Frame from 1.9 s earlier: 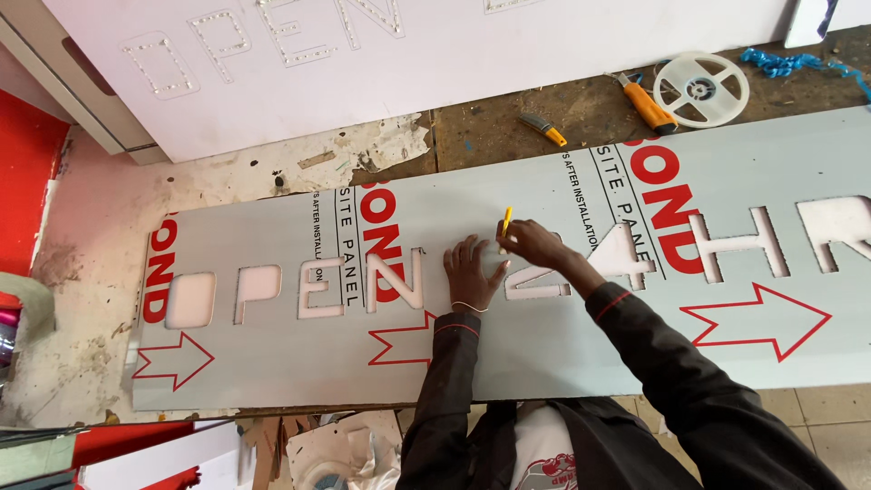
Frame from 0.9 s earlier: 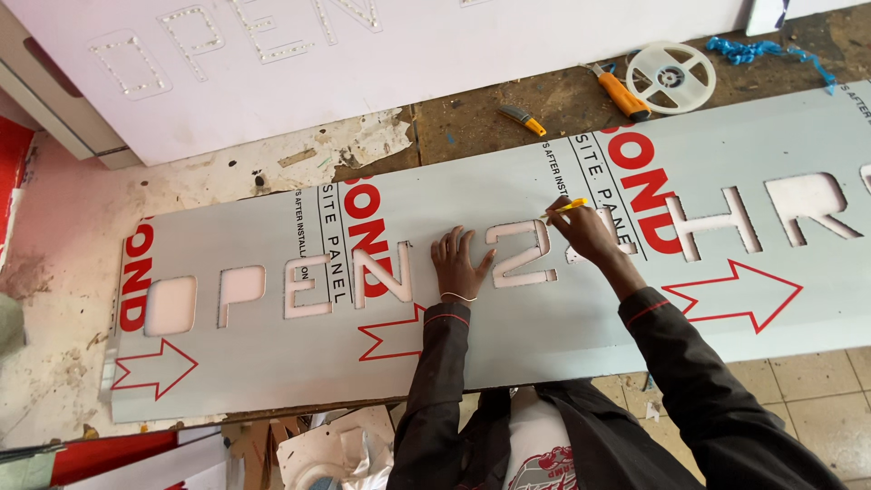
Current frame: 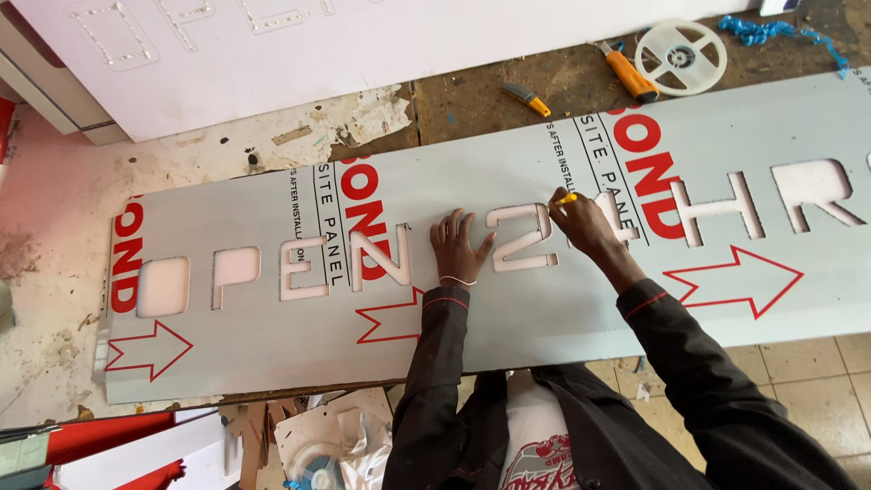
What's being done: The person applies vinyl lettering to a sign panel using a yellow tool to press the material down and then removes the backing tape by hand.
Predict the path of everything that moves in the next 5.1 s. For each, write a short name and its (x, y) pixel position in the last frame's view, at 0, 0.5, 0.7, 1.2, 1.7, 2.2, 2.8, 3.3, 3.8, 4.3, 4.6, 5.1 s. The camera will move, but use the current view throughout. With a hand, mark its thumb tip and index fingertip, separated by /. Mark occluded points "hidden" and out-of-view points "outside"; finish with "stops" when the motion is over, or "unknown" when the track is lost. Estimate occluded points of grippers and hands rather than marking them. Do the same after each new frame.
yellow pen: (565, 200) (518, 228) (510, 235) (527, 243) (524, 243) (523, 245) (533, 248) (583, 240) (572, 253) (501, 235) (539, 218) (566, 206)
right hand: (542, 206)/(555, 209) (519, 242)/(521, 234) (500, 246)/(511, 249) (508, 250)/(514, 252) (503, 251)/(512, 253) (502, 255)/(512, 255) (510, 257)/(516, 254) (556, 247)/(567, 248) (549, 260)/(563, 262) (488, 256)/(499, 258) (514, 229)/(520, 232) (544, 213)/(543, 219)

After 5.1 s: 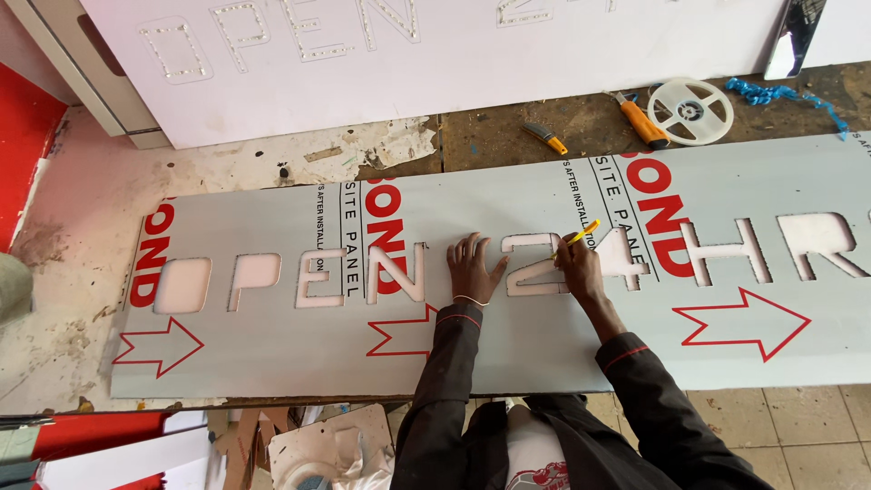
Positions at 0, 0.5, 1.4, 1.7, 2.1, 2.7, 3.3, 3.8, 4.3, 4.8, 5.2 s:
yellow pen: (580, 235) (586, 234) (546, 219) (576, 213) (534, 232) (543, 244) (554, 243) (540, 240) (529, 248) (513, 256) (337, 441)
stool with white seat holding a blue reel and crumpled film: (331, 453) (331, 453) (331, 453) (331, 453) (331, 453) (331, 453) (331, 453) (331, 453) (331, 453) outside outside
left hand: (508, 258)/(489, 240) (508, 259)/(489, 240) (507, 259)/(488, 240) (506, 260)/(487, 240) (506, 261)/(487, 241) (479, 260)/(464, 236) (462, 257)/(433, 236) (487, 269)/(460, 260) (473, 362)/(469, 349) (333, 461)/(330, 459) outside
right hand: (558, 241)/(557, 246) (565, 237)/(562, 243) (524, 229)/(528, 236) (556, 225)/(562, 229) (512, 238)/(518, 241) (527, 243)/(522, 248) (539, 244)/(533, 251) (527, 237)/(524, 243) (513, 245)/(509, 254) (498, 251)/(491, 258) (326, 444)/(327, 429)

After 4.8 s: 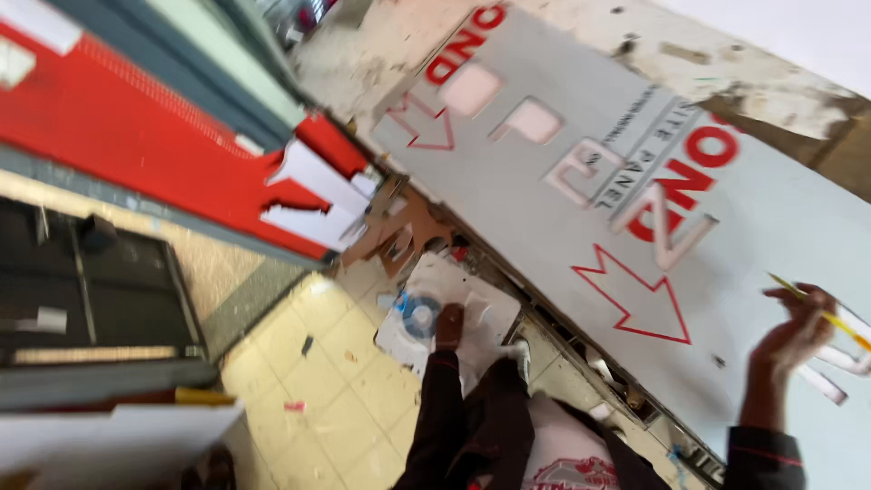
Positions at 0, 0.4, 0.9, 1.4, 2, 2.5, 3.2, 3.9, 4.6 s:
yellow pen: (821, 312) (473, 292) (463, 332) (468, 335) (746, 326) (738, 317) (760, 267) (744, 222) (759, 261)
stool with white seat holding a blue reel and crumpled film: (449, 320) (445, 316) (412, 362) (392, 384) hidden hidden hidden hidden hidden
left hand: (467, 302)/(463, 298) (379, 286)/(362, 291) (328, 340)/(305, 360) (352, 344)/(323, 361) (632, 237)/(637, 228) (695, 165)/(709, 158) (689, 188)/(702, 170) (694, 214)/(703, 156) (697, 218)/(704, 160)
right hand: (806, 293)/(786, 291) (465, 285)/(473, 276) (447, 345)/(460, 333) (447, 333)/(448, 338) (741, 298)/(714, 294) (736, 290)/(711, 288) (748, 235)/(746, 241) (730, 207)/(737, 214) (741, 235)/(740, 239)

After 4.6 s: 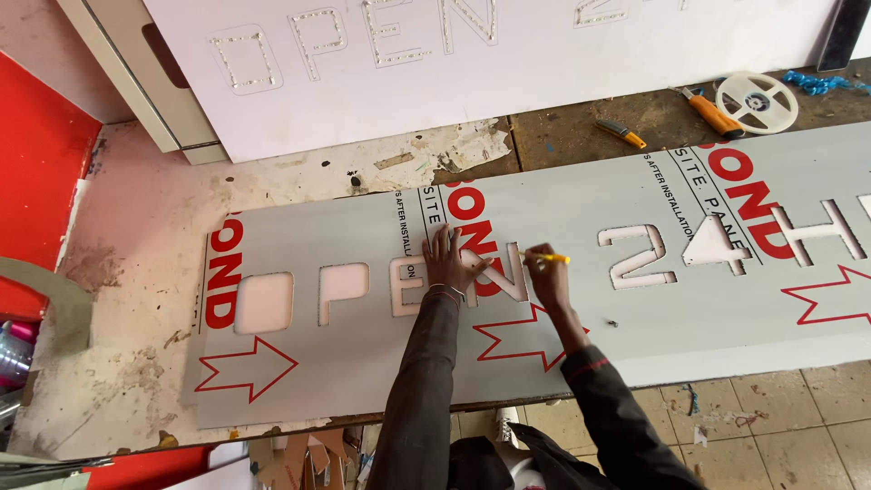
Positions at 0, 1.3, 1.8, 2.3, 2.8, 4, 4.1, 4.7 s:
yellow pen: (548, 259) (542, 282) (512, 261) (498, 251) (487, 245) (537, 274) (542, 267) (537, 266)
left hand: (494, 263)/(460, 228) (479, 256)/(455, 231) (455, 243)/(450, 235) (454, 244)/(450, 236) (452, 251)/(453, 237) (458, 244)/(451, 236) (457, 244)/(450, 235) (451, 242)/(443, 234)
right hand: (525, 254)/(527, 255) (523, 292)/(532, 298) (497, 276)/(508, 282) (473, 256)/(479, 260) (468, 248)/(471, 249) (516, 280)/(518, 280) (519, 272)/(520, 272) (510, 271)/(512, 272)

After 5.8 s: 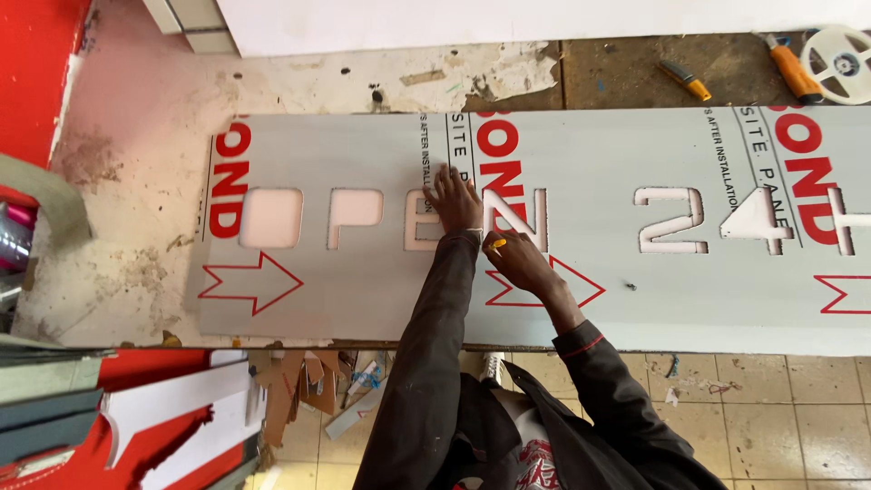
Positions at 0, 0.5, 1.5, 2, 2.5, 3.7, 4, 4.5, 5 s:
yellow pen: (498, 244) (497, 213) (530, 205) (521, 223) (480, 187) (425, 247) (466, 228) (452, 224) (416, 228)
left hand: (471, 180)/(455, 166) (471, 181)/(455, 167) (467, 181)/(452, 168) (411, 180)/(408, 167) (387, 201)/(376, 185) stops
right hand: (483, 249)/(488, 251) (485, 229)/(500, 236) (502, 214)/(513, 225) (489, 230)/(492, 229) (457, 193)/(460, 192) (404, 251)/(410, 251) (446, 243)/(456, 248) (436, 235)/(449, 242) (401, 237)/(411, 239)

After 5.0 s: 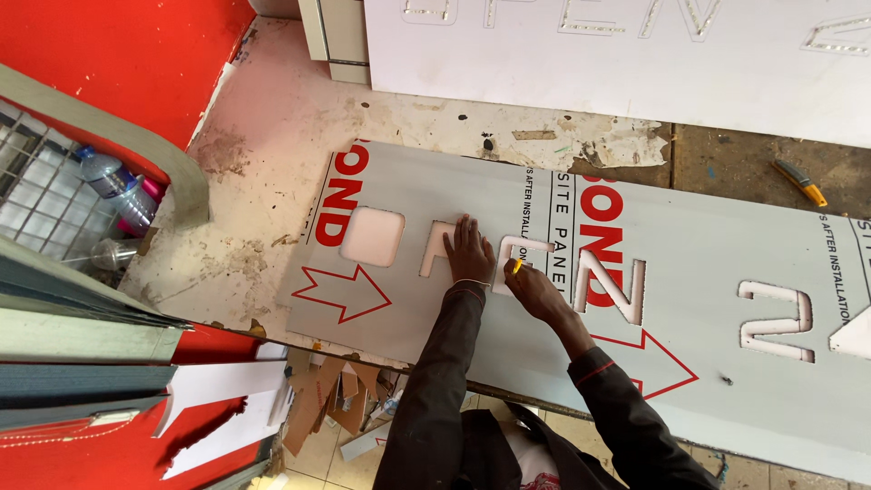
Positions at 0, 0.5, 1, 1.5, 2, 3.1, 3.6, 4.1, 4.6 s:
yellow pen: (517, 267) (519, 256) (525, 238) (540, 246) (537, 244) (530, 216) (538, 220) (567, 225) (525, 230)
right hand: (502, 273)/(509, 277) (503, 272)/(510, 276) (503, 249)/(511, 254) (512, 256)/(519, 261) (517, 253)/(534, 268) (509, 229)/(511, 235) (513, 227)/(518, 234) (550, 234)/(555, 240) (503, 228)/(502, 232)

